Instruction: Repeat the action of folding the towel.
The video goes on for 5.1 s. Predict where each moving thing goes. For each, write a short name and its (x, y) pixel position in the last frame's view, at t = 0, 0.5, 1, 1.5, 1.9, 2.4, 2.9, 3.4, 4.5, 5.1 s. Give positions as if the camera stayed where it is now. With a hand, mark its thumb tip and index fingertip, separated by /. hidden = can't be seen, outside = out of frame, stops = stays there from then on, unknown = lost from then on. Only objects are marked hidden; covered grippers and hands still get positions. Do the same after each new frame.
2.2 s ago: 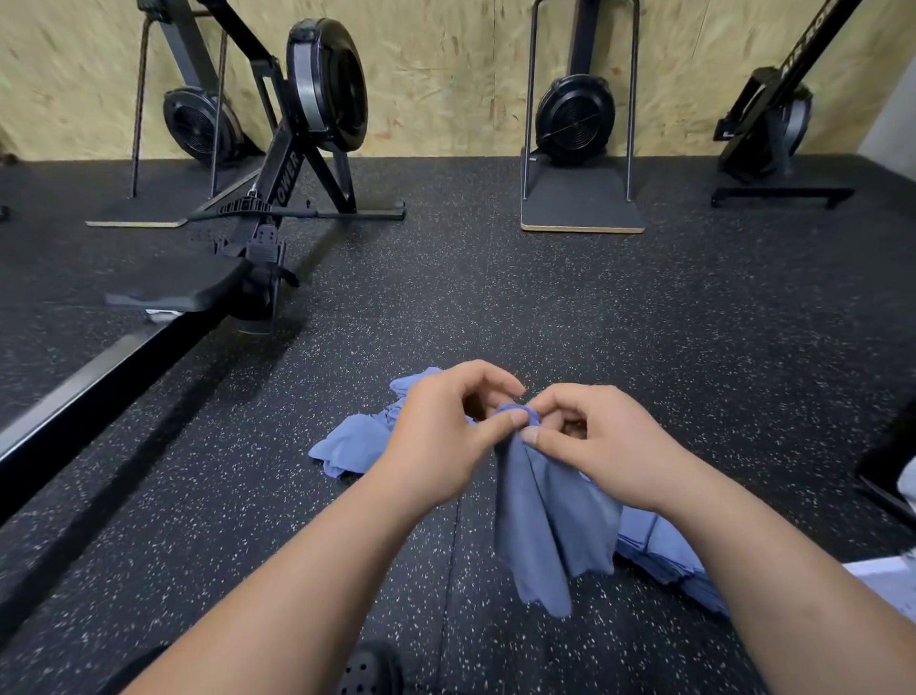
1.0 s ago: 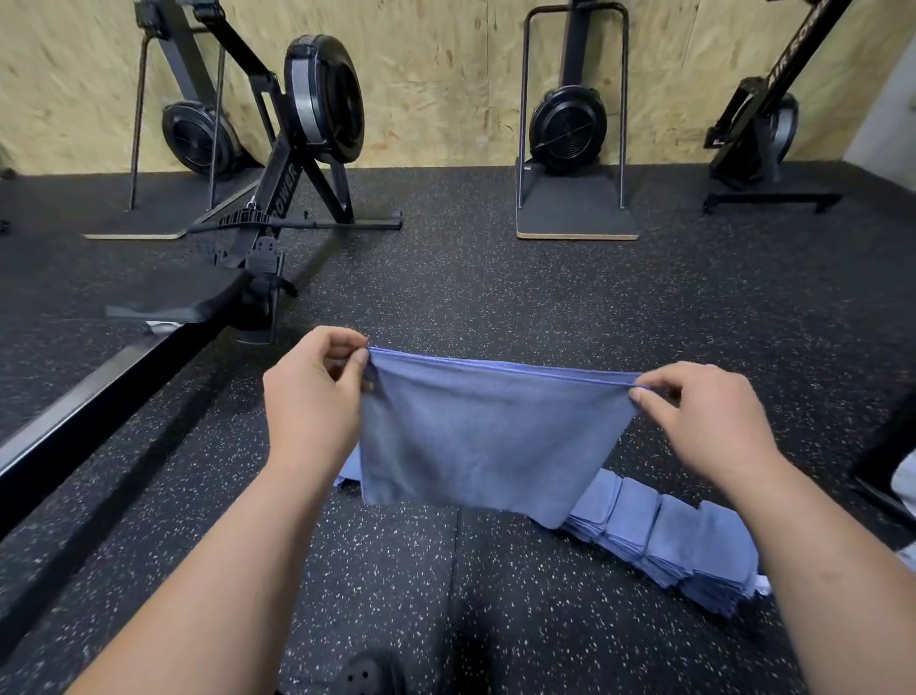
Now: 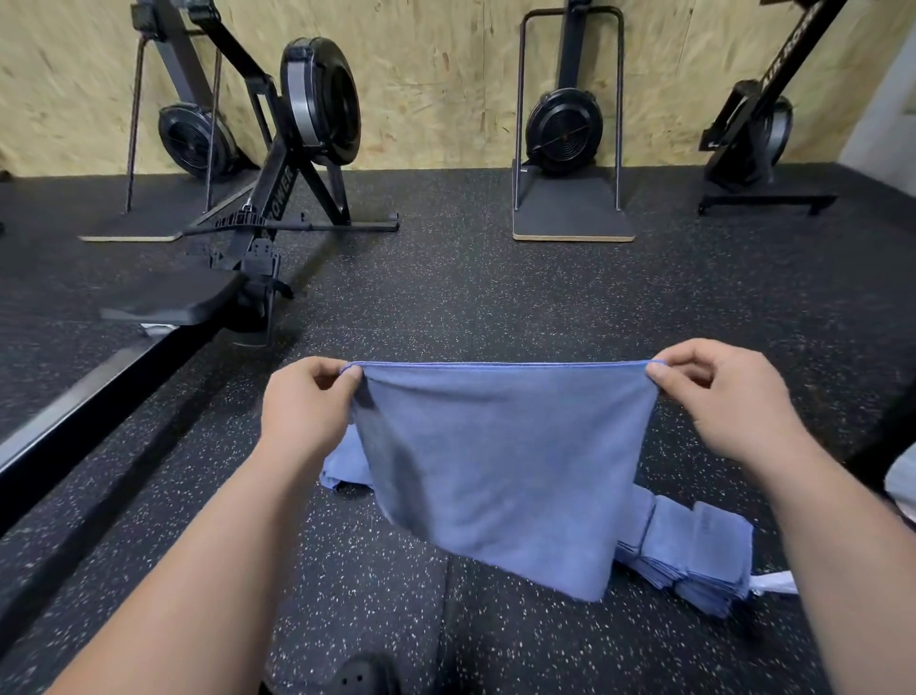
blue microfiber towel: (508, 466) (518, 398) (521, 480) (502, 457) (511, 491) (536, 462) (526, 455) (519, 457) (526, 455) (499, 493)
left hand: (353, 366)/(357, 376) (357, 342)/(364, 348) (445, 383)/(444, 394) (502, 402)/(508, 402) (504, 405)/(512, 400) (484, 424)/(487, 395) (469, 384)/(471, 391) (451, 392)/(443, 389) (452, 384)/(457, 356) (510, 413)/(504, 410)
right hand: (650, 368)/(654, 372) (681, 324)/(672, 333) (602, 360)/(600, 373) (520, 402)/(519, 400) (522, 404)/(517, 397) (552, 390)/(551, 382) (595, 397)/(590, 396) (590, 388)/(580, 388) (575, 361)/(569, 354) (530, 450)/(529, 439)

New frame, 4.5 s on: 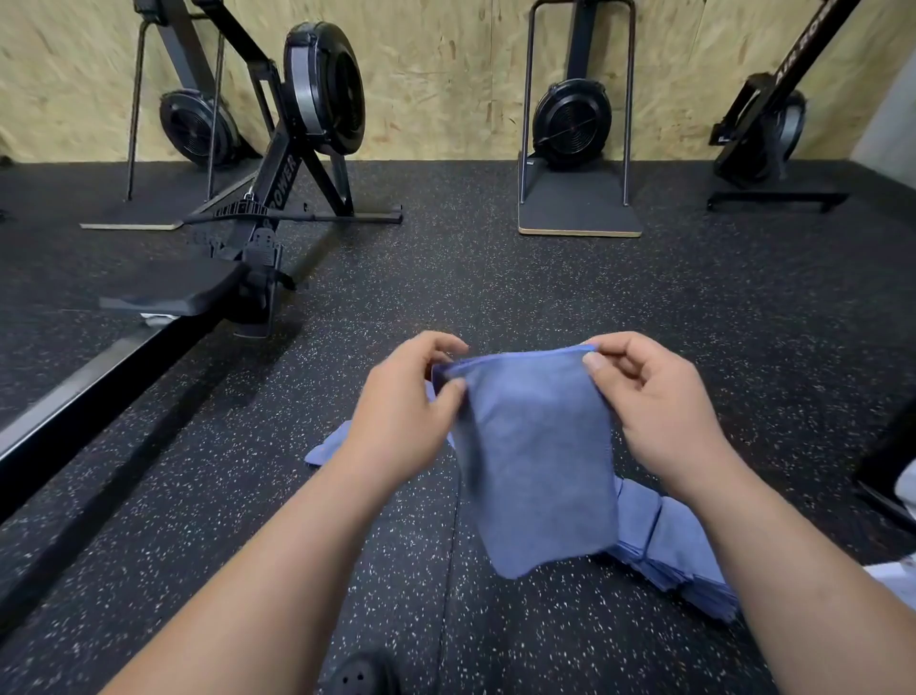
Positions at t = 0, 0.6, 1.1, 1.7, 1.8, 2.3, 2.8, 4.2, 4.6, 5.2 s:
blue microfiber towel: (537, 459) (508, 498) (492, 412) (504, 420) (518, 437) (543, 461) (523, 473) (534, 402) (574, 440) (523, 392)
left hand: (460, 383)/(465, 354) (521, 415)/(515, 412) (389, 329)/(392, 330) (385, 340)/(398, 349) (467, 351)/(454, 350) (542, 422)/(537, 417) (521, 404)/(525, 411) (410, 325)/(416, 365) (451, 433)/(454, 434) (391, 360)/(393, 355)
right hand: (589, 361)/(583, 353) (540, 453)/(539, 441) (600, 442)/(599, 428) (597, 386)/(609, 388) (583, 397)/(595, 397) (568, 421)/(565, 413) (567, 420)/(571, 411) (650, 368)/(657, 360) (679, 365)/(681, 362) (653, 370)/(654, 365)

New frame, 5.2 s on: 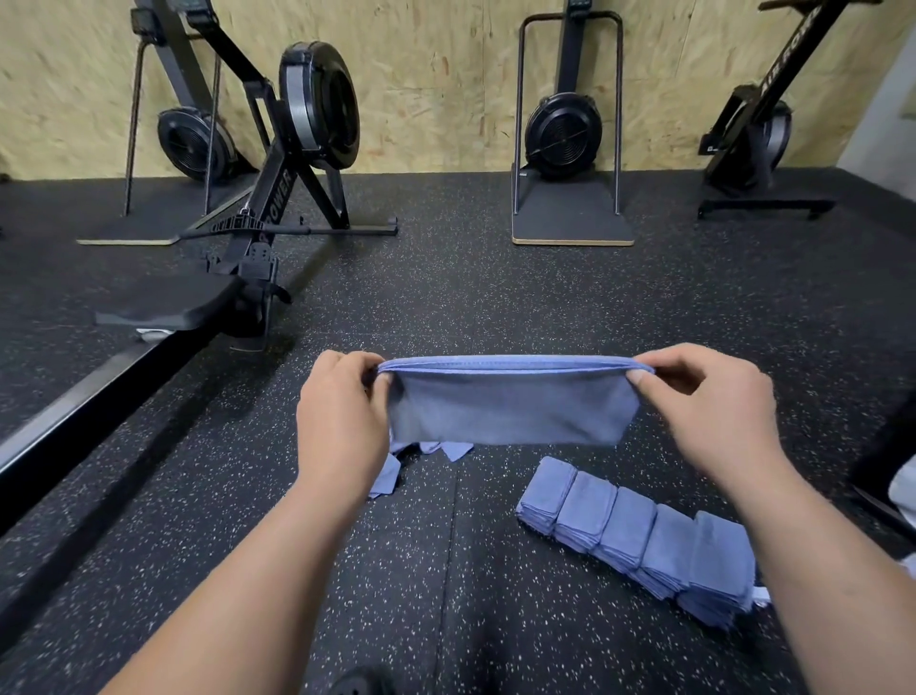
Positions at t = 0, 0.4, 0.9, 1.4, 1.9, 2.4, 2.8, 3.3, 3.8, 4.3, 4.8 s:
blue microfiber towel: (511, 403) (511, 412) (525, 442) (519, 430) (522, 423) (526, 412) (517, 395) (511, 431) (516, 435) (528, 401) (615, 440)
left hand: (381, 373)/(383, 368) (382, 364)/(378, 367) (387, 367)/(380, 365) (391, 372)/(379, 351) (426, 430)/(434, 382) (412, 397)/(406, 403) (388, 352)/(377, 401) (401, 380)/(381, 425) (458, 404)/(445, 424) (508, 387)/(503, 407) (563, 442)/(568, 422)
right hand: (638, 380)/(638, 374) (635, 371)/(644, 374) (632, 356)/(643, 354) (630, 378)/(628, 361) (634, 428)/(620, 383) (637, 384)/(632, 366) (648, 354)/(649, 347) (614, 390)/(620, 387) (591, 411)/(605, 375) (539, 433)/(539, 379) (647, 402)/(632, 407)

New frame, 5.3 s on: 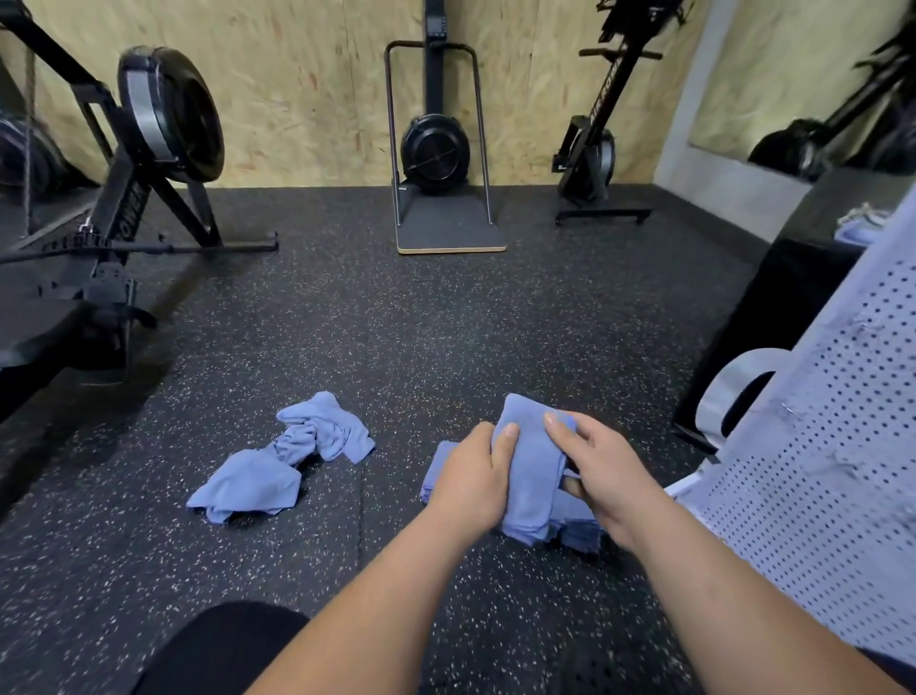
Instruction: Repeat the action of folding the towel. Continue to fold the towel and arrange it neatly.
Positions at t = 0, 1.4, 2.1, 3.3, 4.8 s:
blue microfiber towel: (532, 466) (549, 468) (548, 477) (539, 480) (539, 480)
blue microfiber towel: (246, 484) (246, 484) (246, 484) (246, 484) (272, 488)
left hand: (510, 426)/(503, 460) (533, 474)/(541, 453) (543, 495)/(542, 465) (299, 511)/(288, 478) (255, 429)/(248, 428)
right hand: (545, 421)/(538, 418) (558, 486)/(561, 465) (556, 504)/(560, 475) (351, 485)/(357, 448) (284, 481)/(277, 450)

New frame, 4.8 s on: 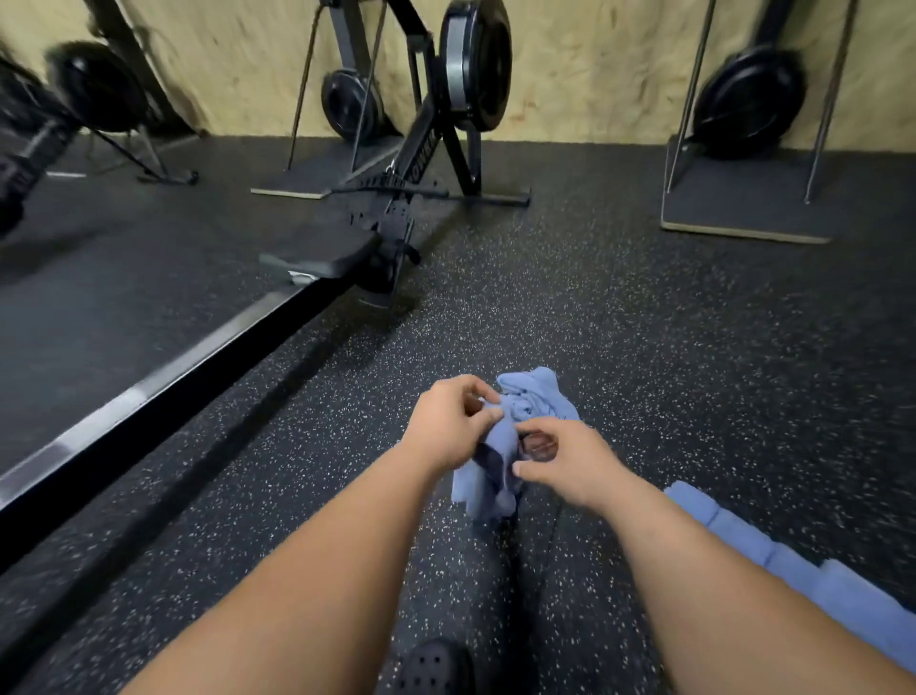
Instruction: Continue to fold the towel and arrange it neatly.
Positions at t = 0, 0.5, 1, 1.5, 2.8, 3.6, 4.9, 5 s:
blue microfiber towel: (490, 466) (549, 607) (650, 633) (687, 652) (750, 611) (769, 550) (821, 650) (796, 653)
left hand: (499, 410)/(493, 407) (562, 440)/(555, 409) (690, 458)/(703, 443) (750, 469)/(774, 458) (801, 450)/(783, 450) (723, 356)/(721, 377) (894, 509)/(898, 518) (895, 505)/(888, 521)
right hand: (515, 479)/(513, 439) (617, 453)/(607, 455) (746, 498)/(747, 465) (808, 522)/(805, 519) (831, 525)/(848, 529) (897, 488)/(913, 497) outside outside

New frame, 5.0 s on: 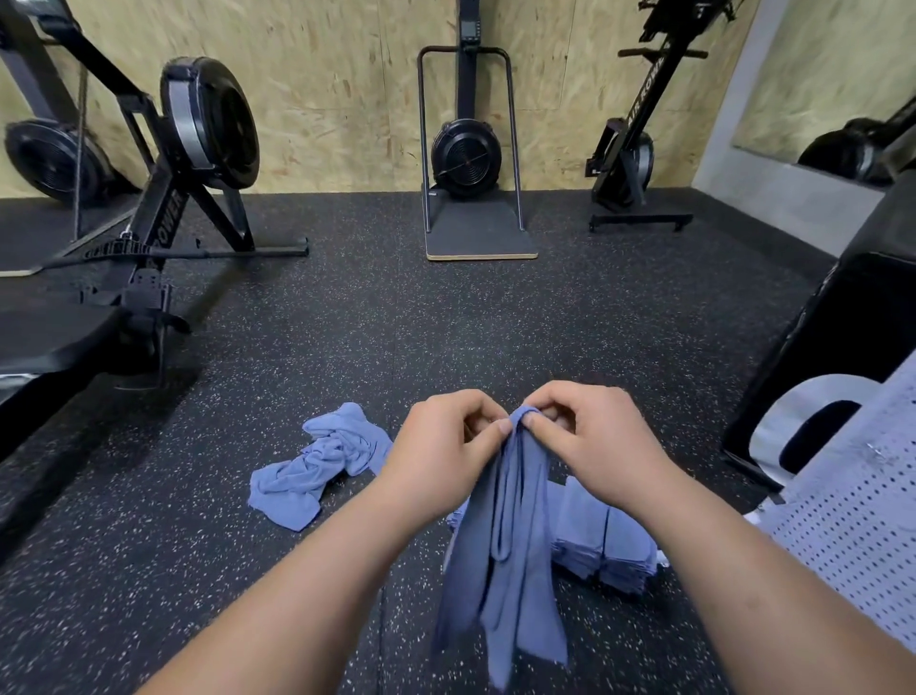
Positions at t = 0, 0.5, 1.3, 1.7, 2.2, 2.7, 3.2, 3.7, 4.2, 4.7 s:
blue microfiber towel: (505, 542) (506, 464) (468, 436) (503, 487) (514, 515) (474, 496) (509, 524) (451, 442) (458, 442) (483, 435)
left hand: (506, 422)/(504, 433) (492, 393)/(498, 399) (329, 345)/(340, 342) (412, 377)/(413, 378) (486, 412)/(491, 389) (491, 410)/(493, 386) (476, 415)/(478, 412) (334, 351)/(334, 350) (329, 354)/(330, 353) (335, 372)/(342, 373)
right hand: (529, 420)/(524, 422) (559, 423)/(561, 419) (585, 450)/(577, 444) (559, 394)/(552, 392) (517, 420)/(517, 415) (513, 425)/(514, 407) (509, 446)/(506, 433) (587, 431)/(599, 431) (600, 396)/(600, 397) (621, 368)/(617, 365)

